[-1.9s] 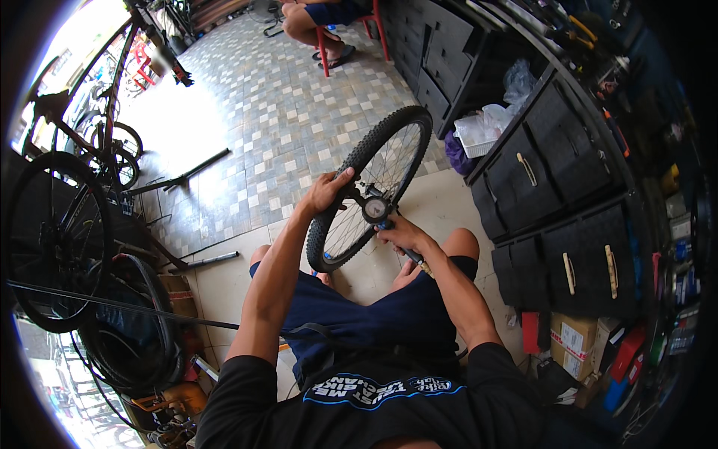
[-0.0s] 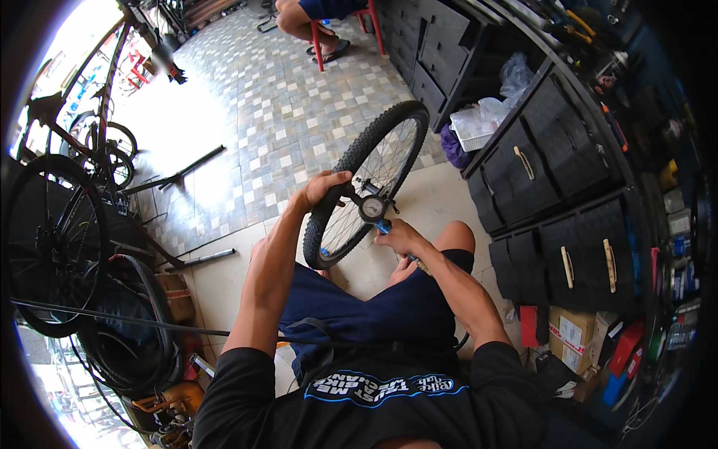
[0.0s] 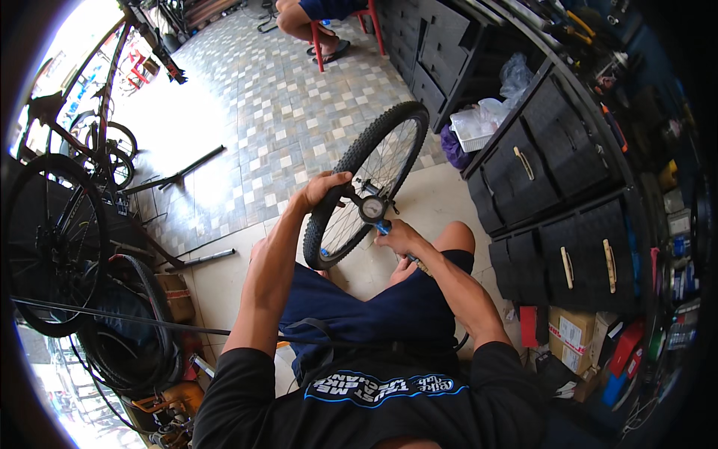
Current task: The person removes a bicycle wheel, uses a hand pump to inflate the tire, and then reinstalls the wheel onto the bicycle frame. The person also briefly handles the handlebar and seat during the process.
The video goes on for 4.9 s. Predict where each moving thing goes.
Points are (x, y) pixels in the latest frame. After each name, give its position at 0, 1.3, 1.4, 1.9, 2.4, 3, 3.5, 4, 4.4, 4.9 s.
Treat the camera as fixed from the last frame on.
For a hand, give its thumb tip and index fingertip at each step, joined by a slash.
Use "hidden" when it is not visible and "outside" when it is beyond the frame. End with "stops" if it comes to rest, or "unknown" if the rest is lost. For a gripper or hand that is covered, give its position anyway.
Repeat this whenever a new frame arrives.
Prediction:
left hand: (348, 174)/(350, 185) (357, 165)/(332, 157) stops

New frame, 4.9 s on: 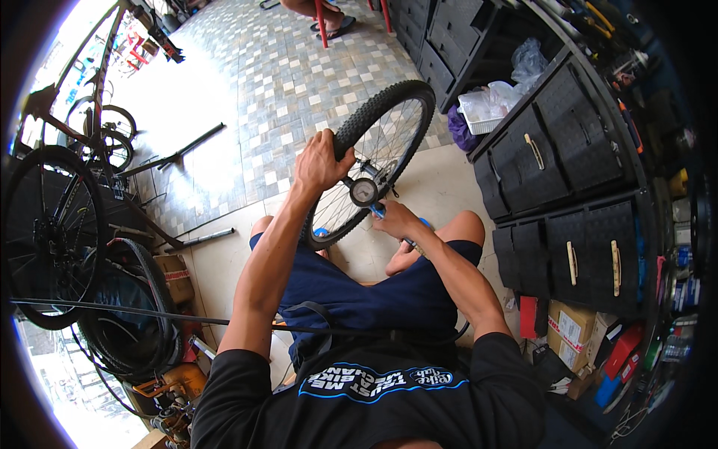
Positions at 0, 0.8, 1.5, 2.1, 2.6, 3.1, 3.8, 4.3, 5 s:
bicycle wheel with black knobby tire: (370, 168) (370, 167) (370, 168) (370, 167) (368, 167) (365, 165) (377, 169) (386, 175) (360, 184)
blue tire inflator with pressure gauge and hose: (371, 202) (374, 201) (372, 200) (375, 201) (372, 201) (406, 204) (497, 134) (567, 165) (369, 86)
left hand: (350, 150)/(330, 143) (351, 150)/(334, 142) (349, 151)/(331, 143) (352, 149)/(333, 142) (349, 149)/(330, 143) (348, 150)/(326, 141) (359, 149)/(342, 140) (381, 154)/(364, 140) (380, 153)/(355, 136)
right hand: (376, 225)/(378, 217) (378, 224)/(381, 217) (378, 223)/(379, 214) (379, 223)/(382, 217) (378, 226)/(380, 218) (409, 225)/(410, 218) (485, 155)/(508, 129) (541, 165)/(530, 141) (353, 89)/(342, 100)

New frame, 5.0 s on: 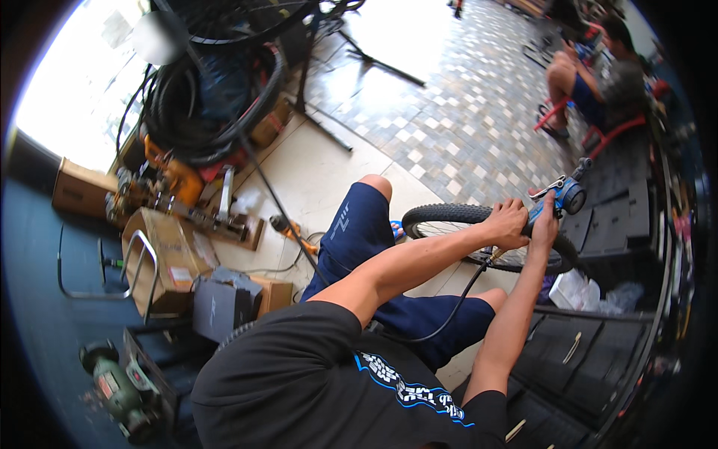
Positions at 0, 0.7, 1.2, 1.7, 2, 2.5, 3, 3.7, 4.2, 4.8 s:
bicycle wheel with black knobby tire: (489, 241) (484, 239) (484, 239) (487, 250) (484, 252) (497, 253) (518, 272) (506, 240) (503, 236) (500, 238)
blue tire inflator with pressure gauge and hose: (556, 200) (197, 174) (220, 276) (216, 282) (212, 277) hidden hidden hidden hidden hidden
left hand: (522, 242)/(521, 215) (185, 223)/(172, 217) (207, 302)/(202, 295) (220, 316)/(207, 317) (219, 311)/(199, 303) (464, 227)/(466, 195) (539, 267)/(537, 245) (514, 213)/(499, 192) (509, 211)/(497, 192) (507, 217)/(496, 198)
right hand: (554, 193)/(538, 188) (508, 187)/(521, 191) (524, 193)/(535, 201) (537, 210)/(546, 220) (533, 217)/(541, 224) (516, 219)/(518, 219) (537, 271)/(538, 269) (484, 217)/(480, 213) (483, 216)/(474, 214) (482, 219)/(472, 217)

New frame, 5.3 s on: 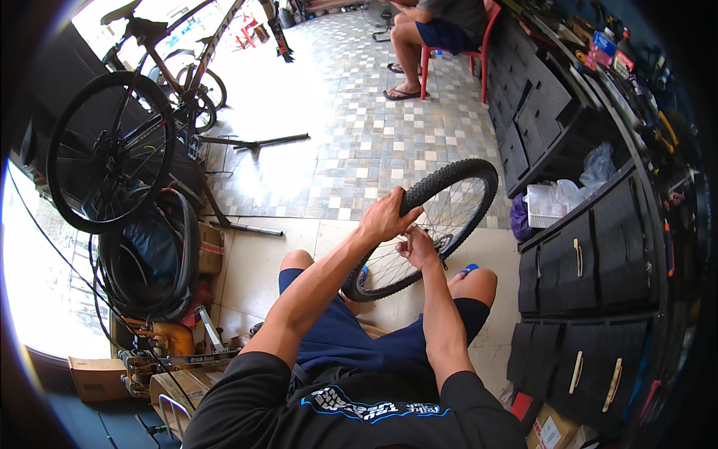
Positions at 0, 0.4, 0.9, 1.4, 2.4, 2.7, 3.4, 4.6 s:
bicycle wheel with black knobby tire: (422, 230) (426, 232) (425, 231) (427, 232) (422, 232) (423, 232) (464, 240) (467, 243)
left hand: (420, 210)/(399, 201) (419, 211)/(400, 200) (418, 209)/(399, 199) (424, 212)/(403, 203) (423, 212)/(403, 201) (419, 212)/(401, 200) (484, 194)/(465, 182) (488, 202)/(473, 186)
right hand: (405, 224)/(399, 225) (404, 223)/(396, 226) (405, 226)/(399, 226) (409, 223)/(401, 230) (405, 226)/(399, 230) (403, 225)/(396, 230) (581, 283)/(579, 282) (645, 269)/(645, 264)

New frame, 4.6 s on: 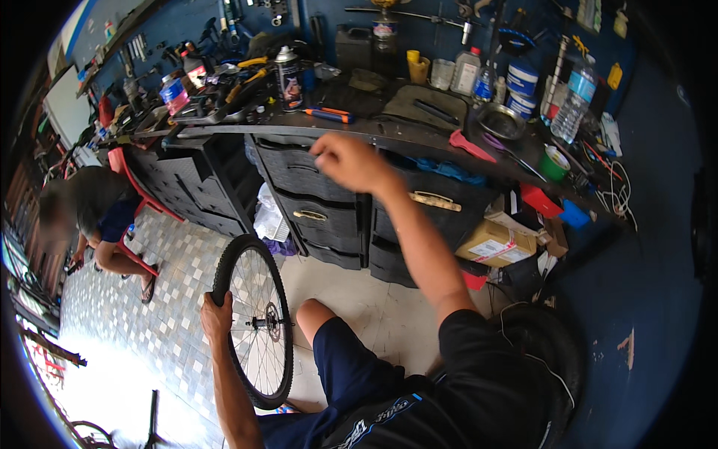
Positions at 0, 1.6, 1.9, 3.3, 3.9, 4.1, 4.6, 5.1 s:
bicycle wheel with black knobby tire: (258, 322) (251, 328) (248, 331) (243, 358) (241, 361) (243, 364) (245, 373) (247, 379)
left hand: (229, 292)/(215, 297) (229, 314)/(217, 320) (230, 320)/(218, 328) (222, 336)/(215, 344) (221, 355)/(201, 363) (226, 362)/(204, 368) (234, 372)/(212, 379) (235, 382)/(215, 391)
right hand: (321, 161)/(320, 157) (240, 337)/(236, 341) (241, 342)/(238, 345) (247, 338)/(246, 342) (229, 326)/(213, 296) (238, 344)/(222, 312) (241, 354)/(226, 322) (240, 365)/(223, 335)

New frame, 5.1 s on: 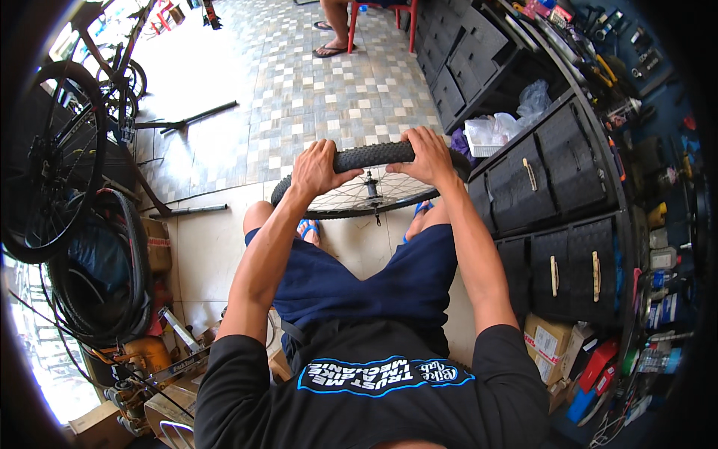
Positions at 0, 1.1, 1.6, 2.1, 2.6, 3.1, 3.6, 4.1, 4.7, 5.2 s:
bicycle wheel with black knobby tire: (371, 183) (330, 80) (287, 57) outside outside hidden outside outside outside outside
left hand: (360, 171)/(329, 156) (305, 87)/(295, 64) (229, 120)/(225, 120) (263, 26)/(262, 42) outside unknown
right hand: (387, 170)/(406, 140) (353, 83)/(356, 69) (305, 58)/(318, 43) outside outside unknown

